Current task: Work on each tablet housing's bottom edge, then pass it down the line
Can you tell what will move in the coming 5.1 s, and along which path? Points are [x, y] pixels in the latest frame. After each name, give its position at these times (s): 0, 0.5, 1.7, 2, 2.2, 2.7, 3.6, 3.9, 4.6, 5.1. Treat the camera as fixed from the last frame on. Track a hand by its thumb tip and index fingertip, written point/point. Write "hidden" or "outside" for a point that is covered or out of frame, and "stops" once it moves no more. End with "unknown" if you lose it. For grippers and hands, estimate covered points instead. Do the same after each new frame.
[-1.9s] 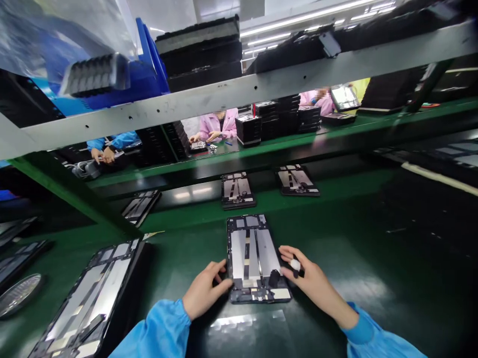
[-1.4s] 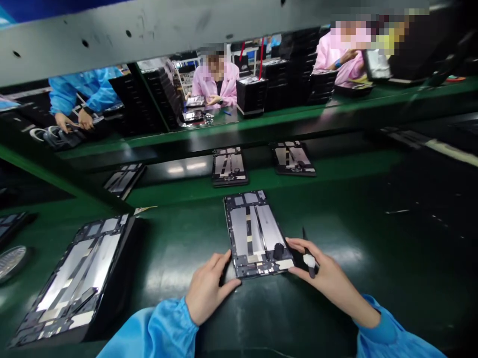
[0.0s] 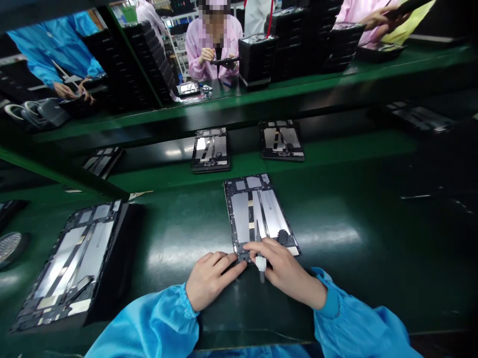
black tweezers with white tape: [260, 259] [285, 269] [298, 270] [299, 290] [299, 290] [294, 247] [262, 229] [261, 229] [262, 230] [279, 237]
left hand: [233, 270]/[247, 261] [237, 268]/[248, 259] [248, 295]/[260, 283] [269, 327]/[283, 321] [269, 326]/[283, 320] [268, 326]/[286, 331] [238, 270]/[243, 264] [238, 270]/[243, 264] [234, 272]/[247, 263] [233, 268]/[247, 260]
right hand: [261, 257]/[241, 250] [267, 264]/[260, 259] [275, 270]/[272, 272] [283, 295]/[289, 301] [282, 296]/[291, 304] [277, 251]/[283, 258] [246, 237]/[254, 240] [247, 237]/[253, 240] [246, 237]/[252, 238] [265, 240]/[270, 246]

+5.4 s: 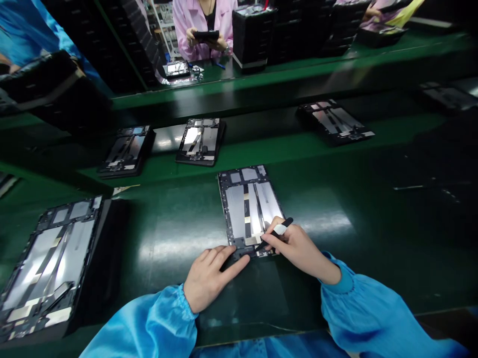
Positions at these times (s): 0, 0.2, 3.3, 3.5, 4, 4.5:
black tweezers with white tape: [276, 232] [276, 232] hidden hidden hidden [342, 324]

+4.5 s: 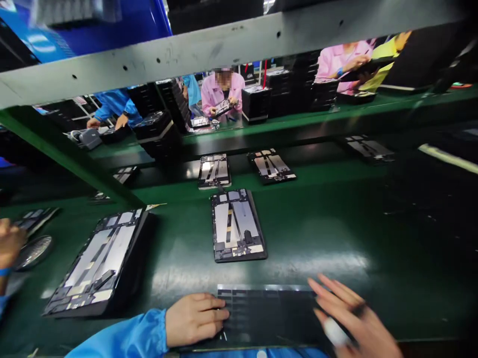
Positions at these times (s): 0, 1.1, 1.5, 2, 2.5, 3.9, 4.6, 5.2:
open tablet housing: [237, 226] [253, 229] stops
black tweezers with white tape: [340, 332] [287, 271] [259, 263] [257, 265] [256, 267] [273, 278] [309, 272] [261, 276]
clear sheet of black adhesive strips: [269, 315] [260, 284] stops
left hand: [220, 328]/[222, 332] [244, 272]/[246, 259] [244, 265]/[248, 270] [245, 269]/[244, 274] [233, 278]/[244, 272] [234, 277]/[243, 272] [243, 320]/[251, 308] [240, 313]/[250, 304]
right hand: [322, 323]/[314, 305] [281, 268]/[268, 258] [254, 264]/[249, 264] [257, 269]/[248, 266] [255, 269]/[245, 264] [262, 278]/[254, 274] [289, 272]/[291, 279] [249, 280]/[253, 285]

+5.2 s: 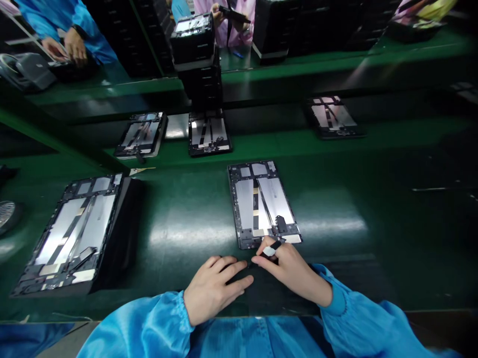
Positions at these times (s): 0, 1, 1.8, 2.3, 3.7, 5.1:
open tablet housing: [263, 204] [260, 202] [261, 201] [260, 199] [251, 201] [200, 113]
open tablet housing: [208, 132] [208, 132] [208, 132] [208, 132] [208, 132] [223, 156]
black tweezers with white tape: [267, 253] [263, 216] [264, 217] [281, 222] [287, 209] [312, 201]
left hand: [242, 286]/[253, 278] [239, 255]/[246, 249] [237, 256]/[247, 249] [236, 252]/[250, 246] [254, 252]/[258, 238] [195, 180]/[200, 193]
right hand: [254, 256]/[258, 262] [248, 225]/[255, 228] [249, 224]/[254, 228] [268, 224]/[271, 230] [275, 205]/[276, 214] [302, 191]/[286, 186]

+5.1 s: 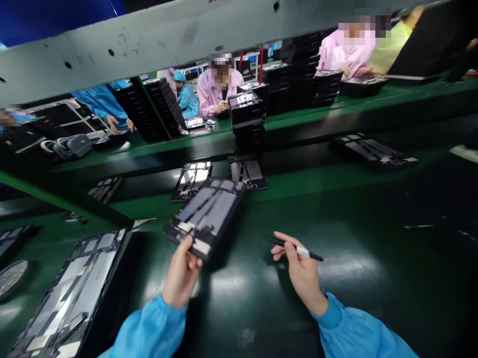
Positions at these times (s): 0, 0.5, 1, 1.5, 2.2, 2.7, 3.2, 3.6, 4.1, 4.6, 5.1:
open tablet housing: [207, 215] [255, 249] [254, 249] [254, 245] [256, 246] stops
black tweezers with white tape: [298, 250] [326, 278] [286, 304] [262, 293] [258, 294] [258, 293] [283, 308] [292, 301] [276, 314] [262, 318] [261, 310]
left hand: [189, 231]/[194, 244] [229, 295]/[232, 278] [239, 285]/[240, 284] [243, 294]/[245, 295] [243, 295]/[242, 297] [231, 308]/[243, 297] [236, 305]/[246, 294] [235, 304]/[246, 294] [233, 304]/[243, 297] outside outside
right hand: [285, 240]/[274, 233] [308, 270]/[300, 252] [271, 291]/[259, 274] [252, 288]/[242, 281] [253, 292]/[238, 282] [258, 294]/[237, 278] [266, 301]/[255, 288] [274, 295]/[271, 296] [260, 308]/[251, 305] [248, 326]/[252, 331] [246, 313]/[252, 322]

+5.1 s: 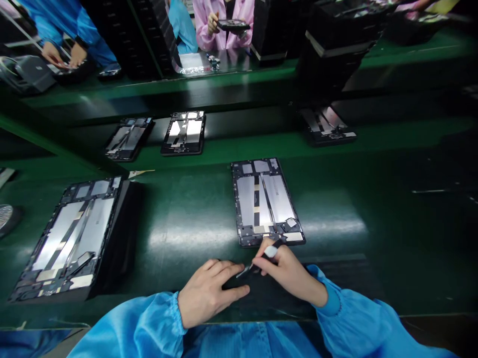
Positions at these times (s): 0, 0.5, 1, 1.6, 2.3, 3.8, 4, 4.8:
open tablet housing: [266, 202] [263, 200] [263, 199] [263, 199] [263, 198] [199, 123] stops
open tablet housing: [184, 133] [184, 133] [184, 133] [184, 133] [184, 133] hidden [129, 132] [284, 207]
black tweezers with white tape: [267, 254] [266, 212] [264, 213] [283, 215] [283, 220] [286, 208] [286, 206] [316, 211]
left hand: [236, 291]/[250, 289] [240, 250]/[246, 245] [239, 250]/[246, 245] [236, 250]/[250, 244] [238, 250]/[253, 241] unknown
right hand: [253, 256]/[257, 262] [249, 221]/[257, 221] [250, 221]/[256, 223] [267, 218]/[271, 224] [268, 222]/[273, 229] [278, 204]/[277, 213] [277, 203]/[275, 210] [303, 200]/[291, 189]

